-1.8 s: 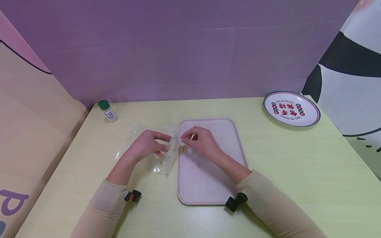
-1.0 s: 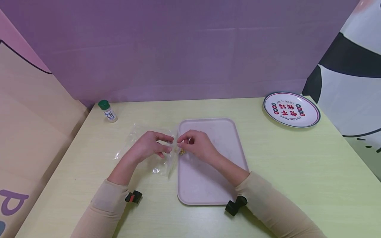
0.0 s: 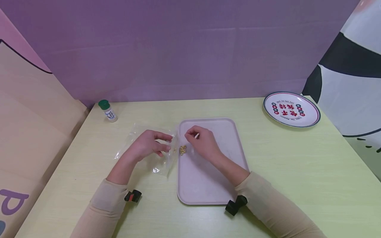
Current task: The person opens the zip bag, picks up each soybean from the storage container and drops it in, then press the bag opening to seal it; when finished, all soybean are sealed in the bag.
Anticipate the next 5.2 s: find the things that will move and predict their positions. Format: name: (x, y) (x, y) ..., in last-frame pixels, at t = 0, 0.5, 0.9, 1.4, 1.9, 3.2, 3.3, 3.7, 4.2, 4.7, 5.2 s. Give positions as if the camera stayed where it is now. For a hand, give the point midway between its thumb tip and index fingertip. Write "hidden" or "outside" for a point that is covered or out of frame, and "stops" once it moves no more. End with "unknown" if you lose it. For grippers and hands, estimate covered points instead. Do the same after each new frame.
yellow soybean: hidden hidden (184, 151) (184, 151) (184, 151) (179, 143) (179, 143) (177, 145) hidden hidden hidden
right hand: (193, 136) (192, 148) (192, 151) (192, 151) (193, 151) (187, 142) (187, 143) (186, 145) (190, 137) (192, 144) (193, 146)

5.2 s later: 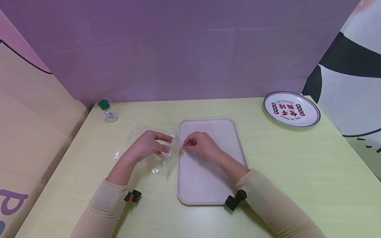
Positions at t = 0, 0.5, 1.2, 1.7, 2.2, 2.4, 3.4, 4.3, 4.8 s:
yellow soybean: (183, 147) (183, 149) (184, 149) (185, 146) (185, 138) (184, 136) (177, 146) hidden hidden
right hand: (192, 146) (192, 148) (194, 150) (194, 146) (194, 137) (192, 136) (185, 146) (191, 143) (191, 145)

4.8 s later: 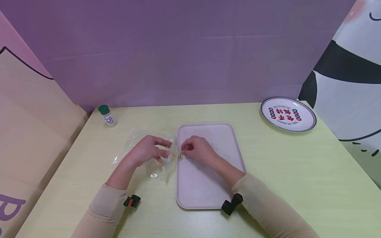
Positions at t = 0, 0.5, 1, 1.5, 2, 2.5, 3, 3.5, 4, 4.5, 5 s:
yellow soybean: (182, 151) (182, 152) (182, 142) (178, 140) (174, 145) (173, 149) (172, 148) hidden hidden hidden hidden
right hand: (190, 150) (191, 150) (190, 142) (186, 140) (183, 145) (181, 149) (182, 148) (189, 140) (189, 149) (189, 151) (190, 152)

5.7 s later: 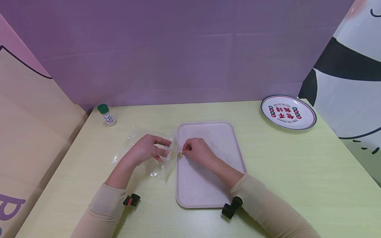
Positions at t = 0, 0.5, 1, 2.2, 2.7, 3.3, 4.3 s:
yellow soybean: (182, 152) (183, 152) (181, 144) (174, 148) hidden hidden hidden
right hand: (191, 151) (191, 152) (190, 144) (183, 147) (189, 137) (189, 151) (190, 153)

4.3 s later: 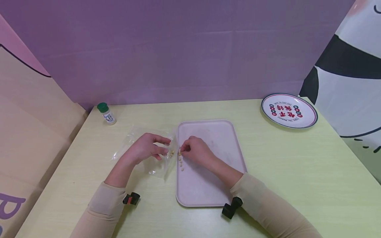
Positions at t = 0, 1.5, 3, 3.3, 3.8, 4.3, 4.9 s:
yellow soybean: (181, 152) (176, 144) hidden hidden hidden hidden hidden
yellow soybean: hidden (179, 154) (178, 153) (179, 154) (178, 155) (178, 154) (180, 144)
yellow soybean: (183, 169) (188, 201) stops
right hand: (190, 152) (184, 144) (187, 152) (187, 153) (187, 154) (187, 153) (188, 143)

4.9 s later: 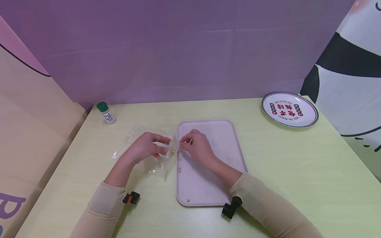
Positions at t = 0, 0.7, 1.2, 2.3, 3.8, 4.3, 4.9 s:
yellow soybean: (179, 159) (179, 159) (179, 159) (179, 158) (179, 143) (177, 141) (175, 144)
right hand: (188, 143) (184, 140) (183, 143) (187, 156) (188, 142) (186, 140) (183, 144)

